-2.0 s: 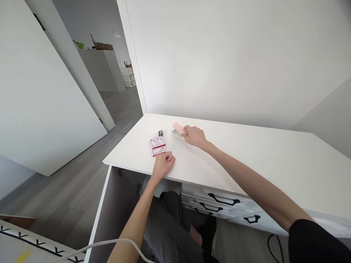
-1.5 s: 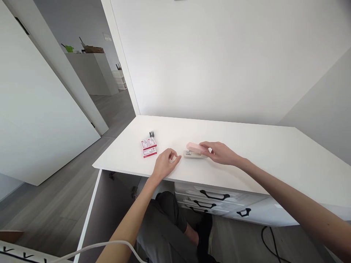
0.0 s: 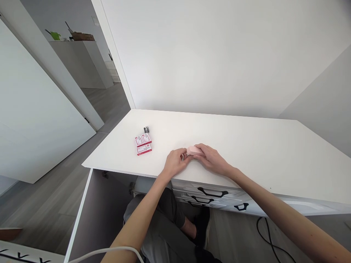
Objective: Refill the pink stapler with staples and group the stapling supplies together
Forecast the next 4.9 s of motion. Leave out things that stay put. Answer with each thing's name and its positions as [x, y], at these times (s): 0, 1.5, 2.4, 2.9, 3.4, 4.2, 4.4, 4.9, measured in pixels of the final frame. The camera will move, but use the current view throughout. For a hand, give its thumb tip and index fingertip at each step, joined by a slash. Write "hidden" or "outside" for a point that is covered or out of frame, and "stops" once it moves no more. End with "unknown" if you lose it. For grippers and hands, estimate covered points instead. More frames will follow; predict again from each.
pink stapler: [194, 152] [206, 154] [208, 154] [210, 149] stops
red and white staple box: [144, 149] [144, 149] [144, 149] [144, 149] [144, 149] [188, 160] [184, 152] [189, 156]
left hand: [195, 156]/[185, 161] [197, 159]/[195, 157] [188, 149]/[188, 149] [167, 149]/[167, 147] [145, 155]/[142, 148] [187, 165]/[184, 152] [183, 156]/[178, 147] [188, 160]/[183, 152]
right hand: [195, 155]/[193, 151] [211, 151]/[210, 152] [222, 156]/[222, 150] [222, 152]/[223, 148] [233, 148]/[235, 143] [206, 171]/[203, 172] [208, 168]/[204, 165] [208, 168]/[204, 164]

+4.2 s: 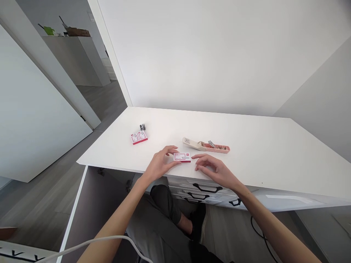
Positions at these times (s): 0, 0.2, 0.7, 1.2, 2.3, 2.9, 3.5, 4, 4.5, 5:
red and white staple box: [182, 157] [178, 149] [183, 152] [186, 158] [188, 155] [191, 154] [191, 161] [163, 145] [141, 146] [141, 145]
left hand: [181, 162]/[178, 149] [177, 153]/[172, 145] [182, 157]/[178, 149] [187, 164]/[183, 153] [179, 158]/[182, 153] [182, 155]/[182, 155] [187, 167]/[184, 166] [159, 148]/[158, 152] [137, 145]/[132, 151] [143, 146]/[142, 149]
right hand: [199, 167]/[197, 168] [201, 164]/[197, 161] [201, 164]/[198, 161] [200, 166]/[197, 163] [200, 159]/[198, 158] [201, 157]/[203, 152] [198, 162]/[197, 156] [196, 163]/[195, 152] [193, 163]/[192, 158] [183, 163]/[184, 165]

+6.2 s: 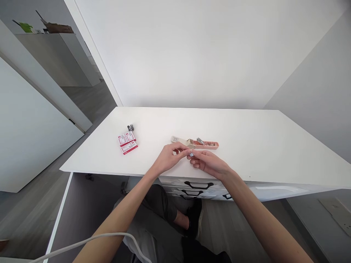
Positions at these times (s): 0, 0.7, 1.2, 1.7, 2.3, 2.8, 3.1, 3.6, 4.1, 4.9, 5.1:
pink stapler: [195, 143] [195, 143] [196, 144] [194, 145] [193, 145] [196, 145] [196, 145] [195, 144] [190, 143] [186, 143] [185, 143]
strip of metal staples: [191, 154] [191, 147] [204, 139] [199, 139] [197, 140] hidden hidden hidden hidden hidden hidden
left hand: [192, 150]/[192, 154] [189, 142]/[190, 146] [177, 152]/[177, 140] [176, 153]/[177, 143] stops
right hand: [191, 150]/[186, 156] [191, 147]/[190, 146] [205, 140]/[204, 140] [201, 139]/[200, 140] [197, 141]/[198, 142] [208, 144]/[210, 137] [211, 144]/[214, 139] [197, 138]/[199, 133] [186, 138]/[189, 134] [180, 140]/[183, 138] [179, 141]/[182, 139]

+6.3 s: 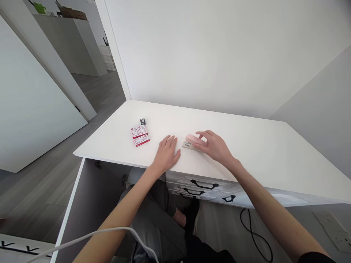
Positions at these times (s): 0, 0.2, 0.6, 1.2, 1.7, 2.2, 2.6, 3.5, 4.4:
pink stapler: [195, 142] [197, 144] [207, 141] stops
red and white staple box: [141, 140] [141, 140] [144, 141] [191, 146] [202, 143] stops
pair of red and white staple boxes: [139, 131] [139, 131] [139, 131] [139, 131] [139, 131] [140, 130] [142, 132] [197, 141] [200, 140]
left hand: [178, 150]/[178, 139] [158, 147]/[156, 136] [147, 150]/[145, 141] [194, 157]/[194, 147] [198, 153]/[200, 141] [148, 133]/[139, 121] [151, 135]/[142, 123] [204, 150]/[202, 127] [204, 136]/[198, 131]
right hand: [195, 144]/[195, 137] [203, 150]/[206, 149] [210, 151]/[217, 153] [206, 154]/[219, 157] [206, 153]/[219, 157] [206, 153]/[218, 157] [206, 153]/[218, 157] [206, 152]/[215, 155] [206, 151]/[214, 155]

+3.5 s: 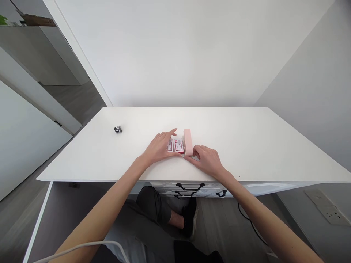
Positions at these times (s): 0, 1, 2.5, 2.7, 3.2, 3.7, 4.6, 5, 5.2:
small black binder clip: [118, 129] [118, 129] [125, 131] [141, 131] [169, 133] [165, 131] [175, 134] [179, 136] [179, 136]
left hand: [182, 155]/[179, 130] [180, 140]/[176, 134] [130, 135]/[126, 127] [144, 137]/[142, 127] [169, 140]/[171, 129] [165, 138]/[165, 127] [165, 142]/[176, 132] [166, 141]/[170, 125] [155, 141]/[157, 130]

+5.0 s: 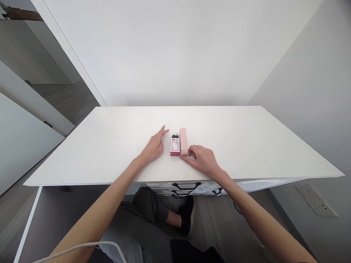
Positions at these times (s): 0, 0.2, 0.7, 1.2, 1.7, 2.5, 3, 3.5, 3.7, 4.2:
pink stapler: [184, 142] [184, 142] [184, 142] [186, 144] [192, 143] [206, 139] [232, 136] [236, 136] stops
red and white staple box: [175, 154] [175, 154] [175, 154] [178, 156] [184, 155] [198, 150] [226, 147] [230, 147] stops
pair of red and white staple boxes: [175, 145] [175, 145] [175, 145] [177, 147] [184, 146] [198, 142] [226, 139] [229, 140] stops
small black binder clip: [175, 136] [175, 136] [175, 136] [175, 138] [180, 137] [193, 134] [217, 133] [221, 132] stops
left hand: [161, 142]/[165, 125] [150, 141]/[152, 131] [128, 144]/[130, 137] stops
right hand: [182, 156]/[192, 157] [183, 159]/[194, 161] [137, 155]/[145, 140] [154, 141]/[163, 132] [160, 139]/[167, 131] [174, 136]/[180, 128] [198, 133]/[203, 126] stops

